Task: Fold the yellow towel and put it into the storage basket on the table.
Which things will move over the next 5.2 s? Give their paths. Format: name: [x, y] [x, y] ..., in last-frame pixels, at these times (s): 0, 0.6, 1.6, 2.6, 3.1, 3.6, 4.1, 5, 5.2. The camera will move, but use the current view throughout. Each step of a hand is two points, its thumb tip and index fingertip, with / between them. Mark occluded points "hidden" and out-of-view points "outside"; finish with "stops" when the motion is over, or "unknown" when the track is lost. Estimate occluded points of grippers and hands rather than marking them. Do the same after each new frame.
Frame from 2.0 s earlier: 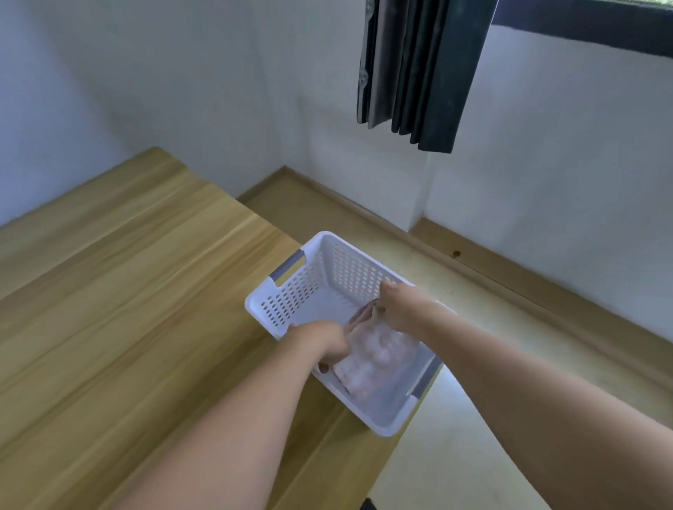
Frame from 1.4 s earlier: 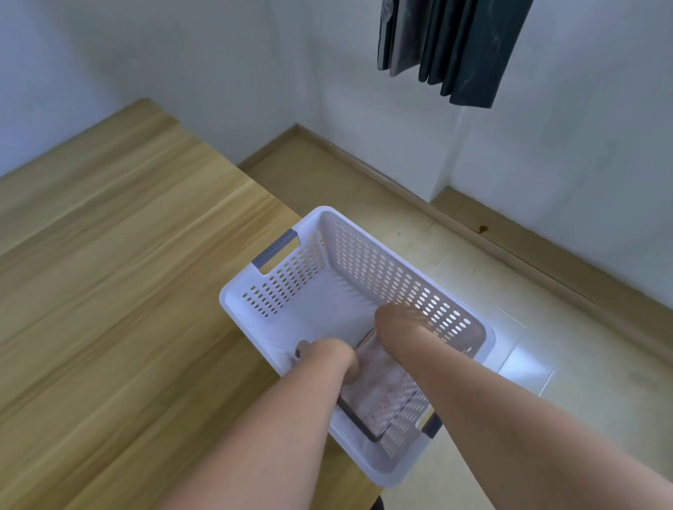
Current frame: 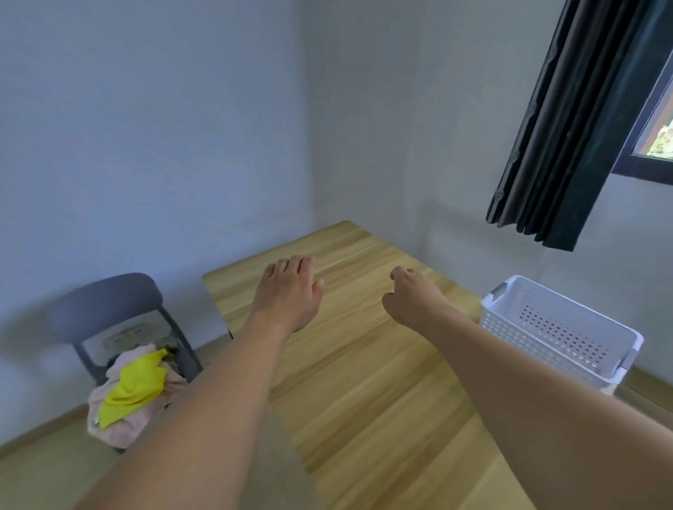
yellow towel: [135, 387] [135, 387] [135, 387] [145, 393] [104, 396] [1, 358] outside outside outside
left hand: [319, 279]/[308, 263] [99, 245]/[104, 230] [25, 260]/[41, 249] [160, 356]/[172, 358] [125, 336]/[121, 339] outside outside outside outside
right hand: [392, 292]/[393, 278] [185, 254]/[204, 236] [76, 272]/[94, 265] [151, 368]/[157, 370] [130, 385]/[141, 379] [99, 340]/[96, 347] [69, 332]/[73, 333] [6, 329]/outside outside

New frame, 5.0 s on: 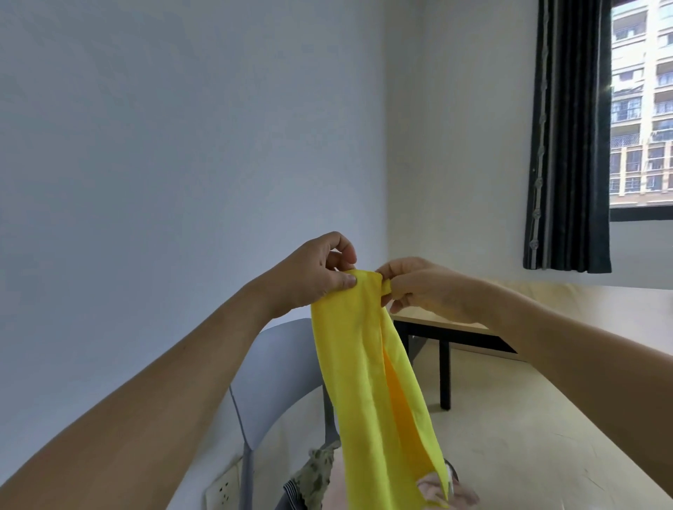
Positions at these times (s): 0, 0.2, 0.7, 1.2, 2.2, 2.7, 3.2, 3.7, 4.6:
yellow towel: [373, 394] [360, 399] [361, 378] [376, 405] [401, 398] [394, 451] outside outside [383, 507]
left hand: [357, 277]/[356, 264] [354, 283]/[351, 269] [325, 294]/[321, 300] [320, 283]/[326, 281] [342, 319]/[341, 322] [348, 442]/[343, 433] [345, 480]/[345, 480] [341, 468]/[342, 467] [336, 466]/[346, 457]
right hand: [384, 296]/[368, 294] [366, 293]/[370, 295] [416, 296]/[426, 298] [422, 305]/[417, 298] [436, 318]/[429, 320] [444, 441]/[444, 433] [431, 482]/[433, 481] [410, 477]/[412, 471] [409, 468]/[409, 462]

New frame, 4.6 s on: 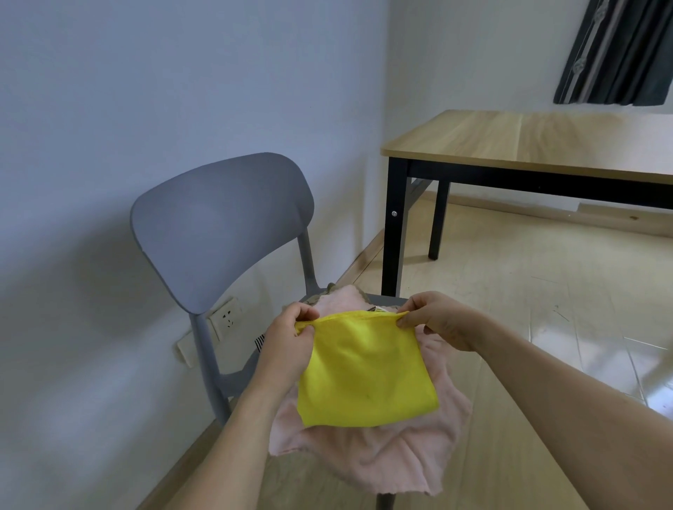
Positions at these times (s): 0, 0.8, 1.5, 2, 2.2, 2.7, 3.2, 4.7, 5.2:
yellow towel: [364, 368] [367, 374] [367, 378] [368, 376] [368, 377] [366, 385] [365, 381] [377, 366] [386, 375]
left hand: [308, 327]/[320, 317] [315, 328]/[324, 320] [316, 328]/[325, 320] [310, 332]/[327, 327] [312, 332]/[326, 322] [312, 339]/[319, 338] [308, 330]/[316, 332] [333, 348]/[339, 347] [331, 424]/[361, 386]
right hand: [397, 326]/[398, 320] [402, 333]/[389, 313] [404, 338]/[403, 339] [407, 319]/[390, 319] [406, 321]/[388, 317] [403, 343]/[394, 334] [408, 337]/[408, 336] [392, 388]/[426, 358] [425, 412]/[409, 376]

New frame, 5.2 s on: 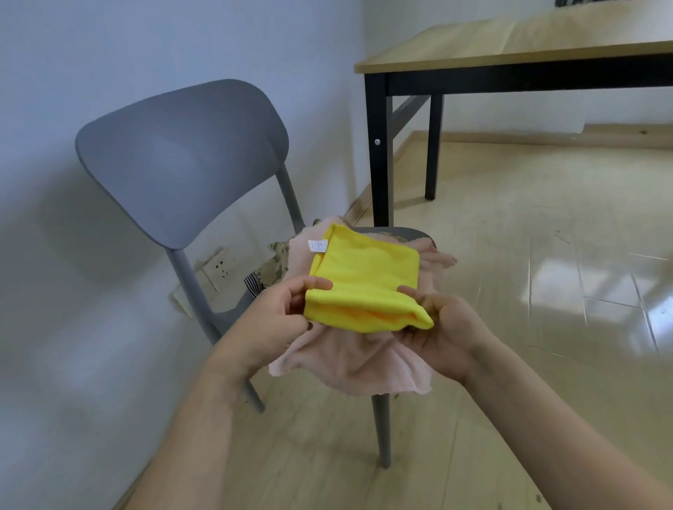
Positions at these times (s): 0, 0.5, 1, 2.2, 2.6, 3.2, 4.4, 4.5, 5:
yellow towel: [364, 282] [370, 287] [380, 293] [373, 290] [365, 298] [359, 308] outside outside hidden
left hand: [309, 328]/[337, 293] [340, 274]/[337, 286] [357, 292]/[355, 286] [347, 270]/[347, 271] [334, 260]/[324, 272] [324, 267]/[327, 274] outside outside unknown
right hand: [405, 314]/[389, 284] [375, 342]/[398, 286] [413, 281]/[404, 277] [402, 274]/[404, 267] [399, 268]/[410, 265] [389, 261]/[389, 271] outside unknown

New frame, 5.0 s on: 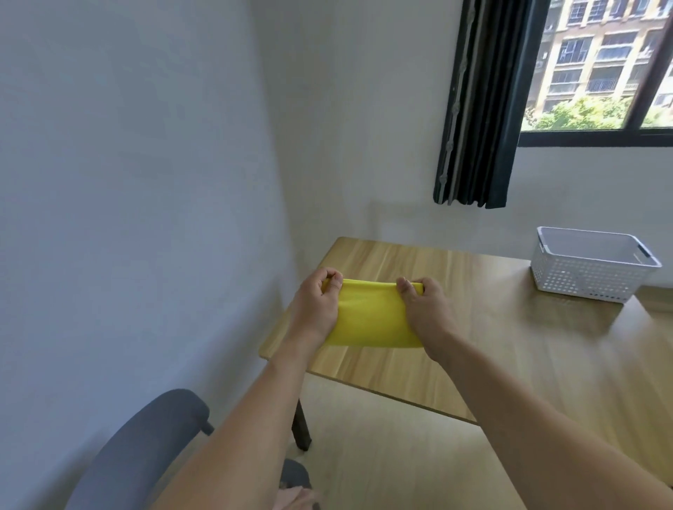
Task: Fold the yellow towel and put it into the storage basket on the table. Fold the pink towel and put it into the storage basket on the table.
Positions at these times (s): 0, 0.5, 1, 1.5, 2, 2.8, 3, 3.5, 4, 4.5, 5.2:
yellow towel: [372, 313] [470, 312] [566, 302] [609, 287] [614, 260] [540, 301] [537, 314] [538, 311] [527, 298] [527, 298] hidden
left hand: [338, 273]/[344, 279] [481, 268]/[479, 279] [629, 257]/[623, 267] outside outside [567, 259]/[563, 262] [558, 271]/[552, 275] [564, 272]/[558, 276] [587, 218]/[573, 217] [610, 202]/[586, 191] [559, 229]/[530, 213]
right hand: [403, 274]/[405, 283] [540, 265]/[534, 276] [670, 248]/[660, 259] outside outside [569, 246]/[556, 249] [560, 257]/[547, 261] [565, 256]/[558, 258] [603, 213]/[590, 211] [632, 206]/[616, 201] [600, 230]/[576, 211]

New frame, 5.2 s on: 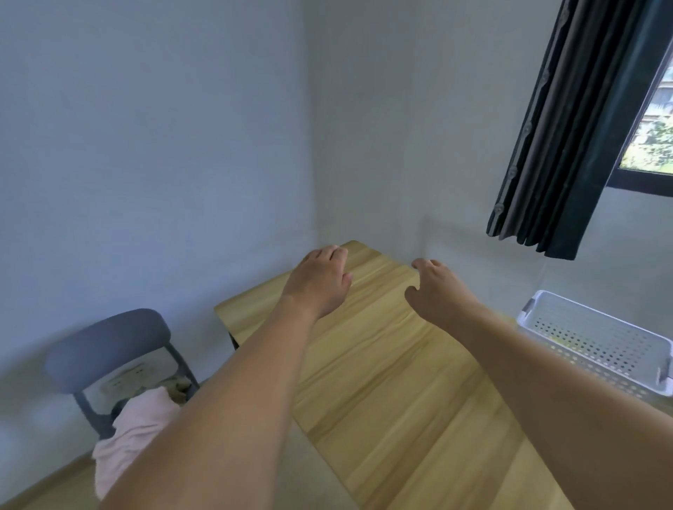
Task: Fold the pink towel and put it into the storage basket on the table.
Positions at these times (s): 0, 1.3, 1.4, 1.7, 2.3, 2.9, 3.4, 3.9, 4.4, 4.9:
pink towel: [131, 433] [131, 433] [131, 433] [131, 433] [131, 433] [129, 443] [67, 462] [90, 484] [106, 471] [91, 476]
left hand: [350, 269]/[342, 246] [31, 295]/[43, 279] [29, 295]/[44, 282] [28, 299]/[41, 291] [112, 390]/[99, 393] [129, 411]/[120, 413] [72, 437]/[75, 428] [91, 455]/[91, 452] [99, 448]/[113, 428] [93, 442]/[92, 435]
right hand: [412, 286]/[414, 261] [90, 300]/[110, 280] [82, 297]/[102, 280] [76, 303]/[96, 290] [135, 368]/[144, 365] [147, 386]/[147, 387] [123, 402]/[128, 403] [121, 471]/[103, 473] [113, 480]/[132, 458] [113, 472]/[115, 466]

